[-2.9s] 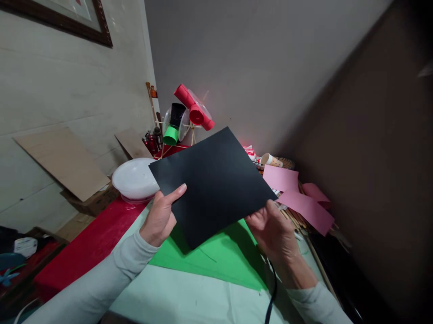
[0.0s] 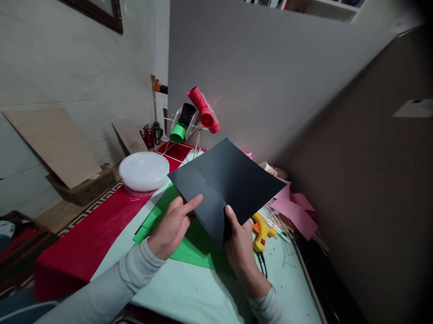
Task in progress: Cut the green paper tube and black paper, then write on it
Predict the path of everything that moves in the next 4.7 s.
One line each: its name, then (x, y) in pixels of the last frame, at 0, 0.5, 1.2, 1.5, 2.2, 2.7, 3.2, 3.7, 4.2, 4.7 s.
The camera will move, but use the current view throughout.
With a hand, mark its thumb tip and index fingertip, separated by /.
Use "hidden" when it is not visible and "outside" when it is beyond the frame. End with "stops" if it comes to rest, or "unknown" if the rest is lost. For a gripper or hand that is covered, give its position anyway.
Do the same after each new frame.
black paper sheets: (225, 187) (224, 186) (224, 183) (226, 181) (198, 206) (189, 213) (178, 216) (202, 193) (218, 184) (215, 184)
right hand: (230, 205)/(228, 198) (236, 204)/(233, 194) (232, 205)/(230, 201) (229, 204)/(226, 196) (217, 215)/(208, 218) (215, 219)/(209, 221) (201, 224)/(195, 224) (209, 214)/(208, 227) (215, 214)/(209, 228) (213, 215)/(213, 209)

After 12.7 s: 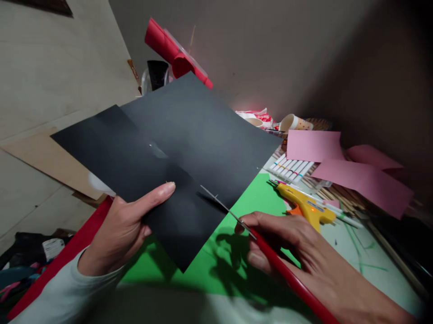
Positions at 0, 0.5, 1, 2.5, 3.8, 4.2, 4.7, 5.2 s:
black paper sheets: (173, 160) (180, 161) (178, 161) (179, 165) (188, 176) (190, 179) (187, 180) (191, 179)
red-handled scissors: (264, 247) (258, 239) (259, 242) (255, 243) (258, 246) (256, 248) (252, 250) (252, 249)
left hand: (177, 182)/(167, 164) (174, 181)/(165, 162) (177, 183)/(170, 175) (181, 183)/(168, 162) (185, 188)/(173, 165) (188, 191)/(175, 169) stops
right hand: (239, 244)/(242, 253) (246, 249)/(241, 227) (253, 255)/(243, 226) (238, 244)/(242, 255) (232, 256)/(239, 256) (230, 250)/(234, 249) (228, 247)/(239, 256) (234, 244)/(254, 243)

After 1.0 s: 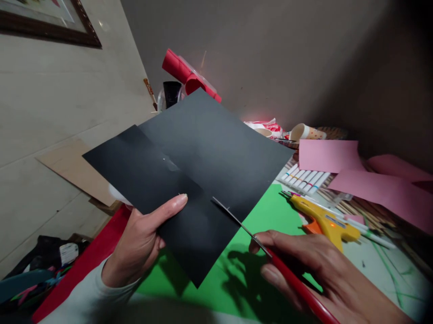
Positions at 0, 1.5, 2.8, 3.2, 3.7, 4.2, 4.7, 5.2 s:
black paper sheets: (191, 173) (192, 177) (200, 187) (202, 190) (199, 191) (203, 190) (206, 194) (202, 193)
red-handled scissors: (274, 259) (270, 260) (274, 263) (271, 266) (267, 267) (266, 266) (263, 265) (262, 262)
left hand: (190, 194)/(183, 186) (194, 194)/(181, 173) (198, 199)/(186, 176) (200, 203)/(187, 179) stops
right hand: (268, 273)/(256, 241) (252, 260)/(256, 272) (246, 272)/(254, 273) (244, 265)/(248, 265) (241, 262)/(253, 272) (248, 260)/(269, 260) (246, 263)/(246, 240) (243, 271)/(244, 260)

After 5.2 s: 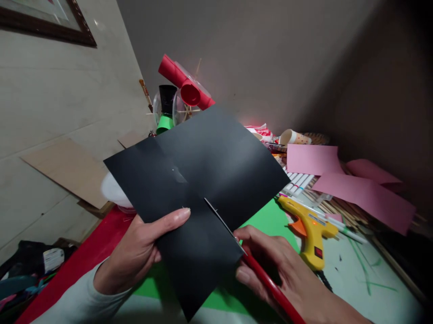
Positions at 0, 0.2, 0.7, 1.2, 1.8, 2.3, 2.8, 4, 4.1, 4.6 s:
black paper sheets: (195, 193) (195, 195) (200, 200) (204, 200) (203, 199) (208, 206) (209, 206) stops
left hand: (194, 203)/(182, 181) (194, 206)/(183, 184) (199, 214)/(189, 188) (198, 210)/(184, 188) (198, 210)/(185, 188) (205, 216)/(189, 194) (204, 221)/(200, 201) unknown
right hand: (232, 266)/(233, 256) (231, 272)/(234, 263) (241, 263)/(234, 258) (243, 263)/(237, 264) (234, 265)/(238, 262) (241, 261)/(235, 255) (236, 261)/(233, 261) (239, 263)/(231, 254) (239, 264)/(230, 252) (236, 269)/(231, 255)

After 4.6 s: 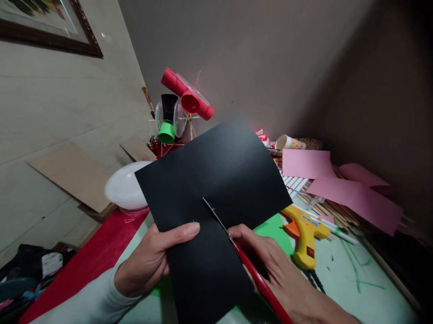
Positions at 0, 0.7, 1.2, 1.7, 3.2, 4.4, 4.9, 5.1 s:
black paper sheets: (208, 207) (210, 211) (217, 216) (215, 218) (212, 214) (213, 218) (207, 208) (205, 200)
red-handled scissors: (242, 255) (243, 256) (245, 256) (245, 255) (242, 253) (243, 255) (252, 254) (268, 234)
left hand: (202, 221)/(203, 205) (208, 227)/(206, 207) (211, 237)/(216, 232) (213, 237)/(218, 236) (210, 239)/(214, 246) (213, 237)/(218, 236) (200, 221)/(206, 215) (201, 218)/(203, 203)
right hand: (231, 265)/(226, 253) (229, 261)/(227, 250) (229, 253)/(229, 255) (231, 259)/(231, 261) (232, 256)/(228, 251) (229, 252)/(229, 257) (230, 254)/(236, 251) (240, 234)/(241, 231)

